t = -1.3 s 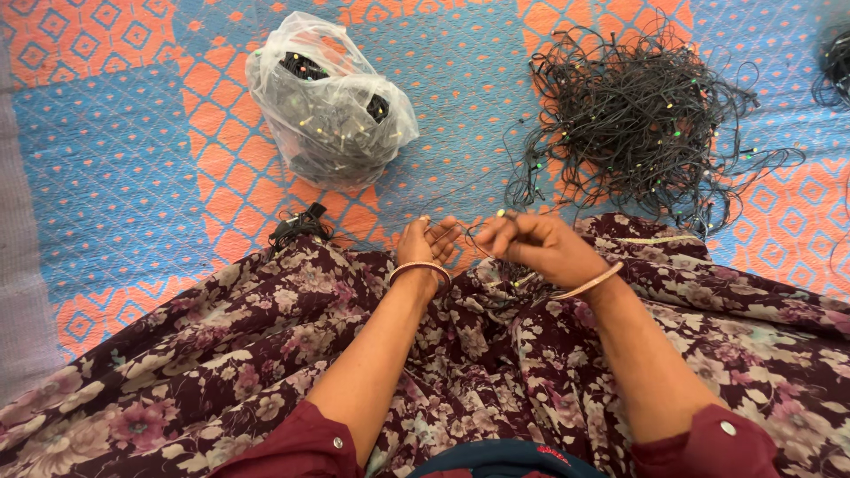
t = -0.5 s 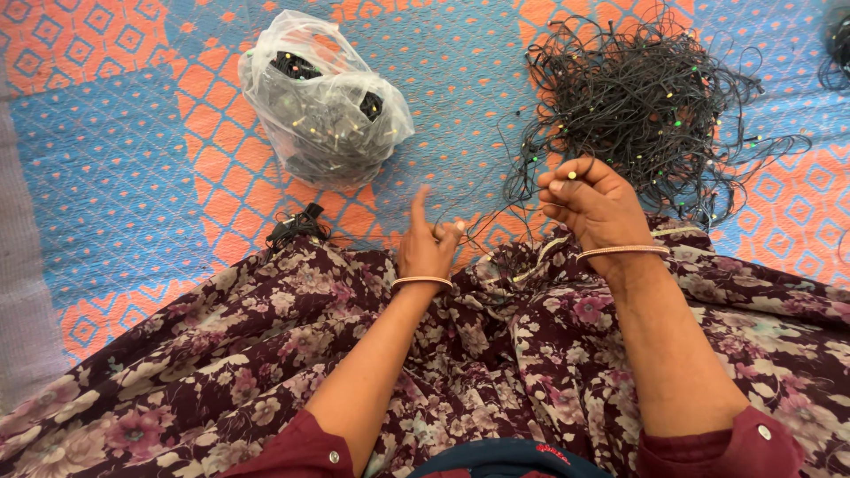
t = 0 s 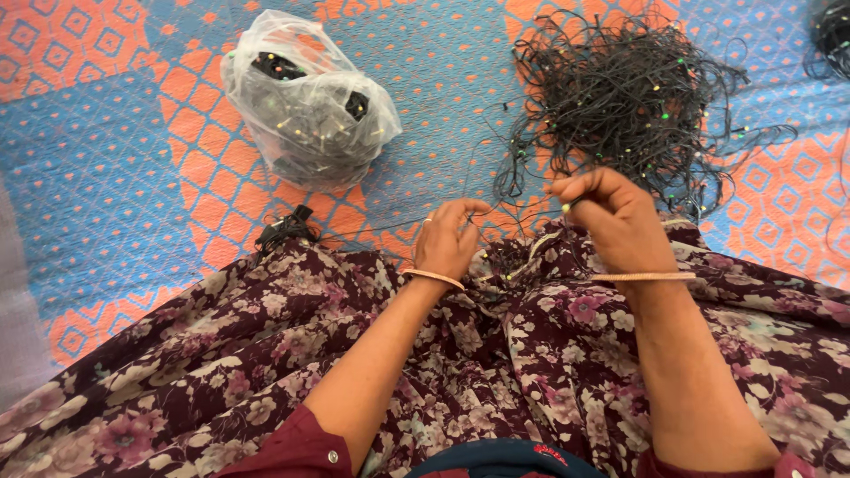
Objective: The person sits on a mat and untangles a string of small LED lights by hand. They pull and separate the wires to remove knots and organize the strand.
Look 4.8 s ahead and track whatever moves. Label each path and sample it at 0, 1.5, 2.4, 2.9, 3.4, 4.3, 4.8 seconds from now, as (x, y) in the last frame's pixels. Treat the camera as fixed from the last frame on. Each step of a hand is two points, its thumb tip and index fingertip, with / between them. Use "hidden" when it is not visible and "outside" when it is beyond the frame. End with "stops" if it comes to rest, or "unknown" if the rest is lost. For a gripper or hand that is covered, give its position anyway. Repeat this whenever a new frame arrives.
black LED light string: (515, 215) (489, 215) (468, 207) (475, 208) (467, 208) (475, 215) (480, 210)
left hand: (471, 227)/(482, 213) (430, 169)/(442, 163) (452, 176)/(462, 169) (432, 160)/(445, 158) (431, 160)/(445, 156) (469, 211)/(473, 209) (474, 203)/(468, 211)
right hand: (574, 209)/(572, 200) (614, 179)/(611, 174) (471, 211)/(465, 203) (517, 221)/(516, 219) (488, 208)/(499, 206) (482, 212)/(488, 209) (493, 215)/(496, 210)

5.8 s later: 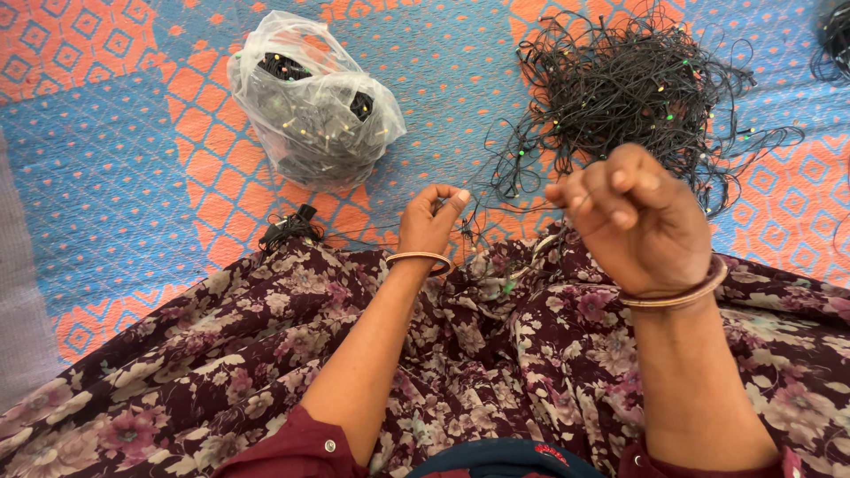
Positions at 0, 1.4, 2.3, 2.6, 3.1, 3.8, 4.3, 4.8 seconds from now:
black LED light string: (478, 219) (473, 212) (458, 205) (458, 205) (449, 205) (512, 174) (554, 239) (475, 233)
left hand: (465, 194)/(462, 201) (458, 190)/(464, 194) (443, 178)/(447, 186) (449, 184)/(444, 194) (414, 189)/(417, 175) (481, 188)/(475, 165) (540, 245)/(526, 248) (476, 250)/(474, 230)
right hand: (643, 179)/(625, 200) (494, 190)/(502, 209) (807, 7)/(784, 8) (552, 129)/(559, 90) (478, 144)/(469, 145) (672, 48)/(658, 52) (759, 13)/outside (495, 228)/(492, 220)

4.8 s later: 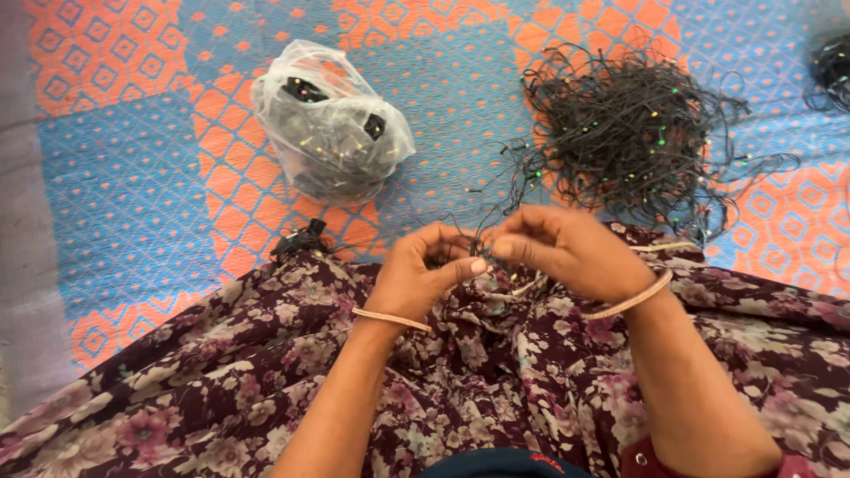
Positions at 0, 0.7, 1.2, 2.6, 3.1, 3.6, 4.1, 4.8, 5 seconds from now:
black LED light string: (481, 248) (463, 240) (486, 230) (400, 214) (394, 222) (393, 219) (394, 227) (391, 245) (442, 183)
left hand: (482, 265)/(480, 246) (437, 222)/(425, 225) (451, 244)/(440, 242) (366, 199)/(361, 201) (351, 200)/(351, 203) (347, 201)/(349, 203) (328, 194)/(344, 190) (318, 195)/(339, 195) (315, 192)/(331, 193)
right hand: (501, 245)/(497, 237) (511, 251)/(504, 242) (587, 189)/(589, 187) (503, 243)/(506, 232) (443, 240)/(434, 205) (420, 242)/(424, 226) (462, 310)/(461, 306) (406, 230)/(400, 223) (529, 150)/(516, 156)

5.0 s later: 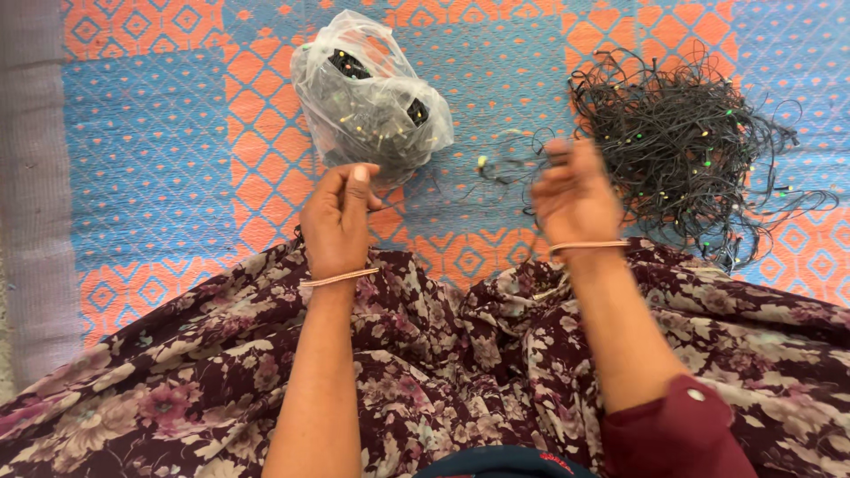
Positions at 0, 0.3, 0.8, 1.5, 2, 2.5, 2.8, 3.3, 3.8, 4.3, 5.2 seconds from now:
black LED light string: (494, 175) (558, 178) (609, 215) (525, 284) (467, 206) (509, 225) (517, 221) (496, 216) (518, 181) (532, 204) (535, 207)
left hand: (366, 170)/(379, 172) (450, 193)/(444, 196) (598, 238)/(594, 221) (494, 306)/(505, 303) (422, 201)/(438, 208) (463, 226)/(471, 227) (501, 245)/(494, 218) (494, 216)/(482, 213) (408, 163)/(412, 171) (363, 161)/(387, 177) (539, 220)/(533, 196)
right hand: (586, 152)/(571, 157) (804, 136)/(771, 155) outside/(844, 235) (581, 249)/(585, 263) (611, 232)/(600, 245) (550, 237)/(533, 235) (541, 229)/(535, 232) (557, 195)/(534, 201) (618, 159)/(601, 161) (642, 161)/(629, 158) (564, 183)/(546, 179)

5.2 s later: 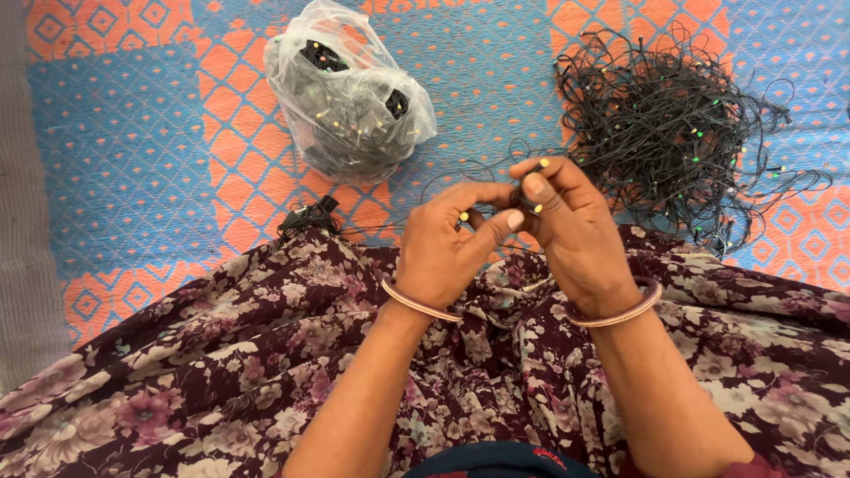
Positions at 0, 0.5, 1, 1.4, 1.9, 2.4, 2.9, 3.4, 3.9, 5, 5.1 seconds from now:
black LED light string: (511, 202) (501, 200) (497, 196) (506, 203) (509, 209) (497, 199) (476, 201) (477, 204) (473, 203) (500, 201) (500, 200)
left hand: (515, 214)/(509, 190) (500, 209)/(490, 204) (471, 191)/(468, 190) (493, 209)/(490, 187) (496, 217)/(496, 204) (467, 188)/(472, 178) (440, 173)/(450, 169) (469, 189)/(465, 168) (481, 208)/(457, 148) (483, 199)/(476, 194) (482, 203)/(473, 196)
right hand: (539, 177)/(522, 173) (512, 201)/(513, 195) (557, 168)/(548, 173) (542, 180)/(531, 182) (540, 178)/(529, 183) (534, 182)/(524, 193) (525, 185)/(526, 179) (484, 211)/(490, 203) (487, 213)/(492, 209) (562, 173)/(559, 182) (553, 180)/(550, 191)

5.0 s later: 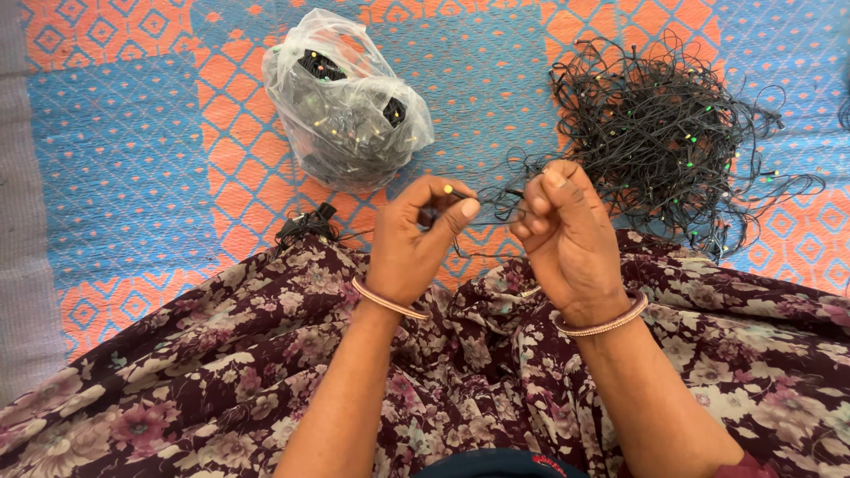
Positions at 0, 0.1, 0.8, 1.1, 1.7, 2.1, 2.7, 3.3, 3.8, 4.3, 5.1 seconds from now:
black LED light string: (491, 206) (492, 204) (462, 202) (474, 190) (447, 212) (436, 196) (450, 192) (419, 202) (436, 192) (455, 195) (455, 187)
left hand: (474, 204)/(467, 199) (473, 207)/(464, 201) (423, 178)/(434, 182) (430, 187)/(435, 182) (443, 182)/(443, 174) (422, 182)/(420, 170) (403, 179)/(400, 177) (351, 154)/(362, 156) (375, 166)/(370, 164) (450, 203)/(444, 177) (432, 182)/(432, 164)
right hand: (552, 177)/(549, 186) (544, 184)/(540, 194) (506, 209)/(506, 202) (539, 192)/(542, 185) (460, 206)/(459, 198) (448, 192)/(448, 187) (526, 145)/(519, 152) (456, 214)/(453, 193) (492, 168)/(488, 170) (476, 171)/(470, 172) (540, 132)/(506, 144)

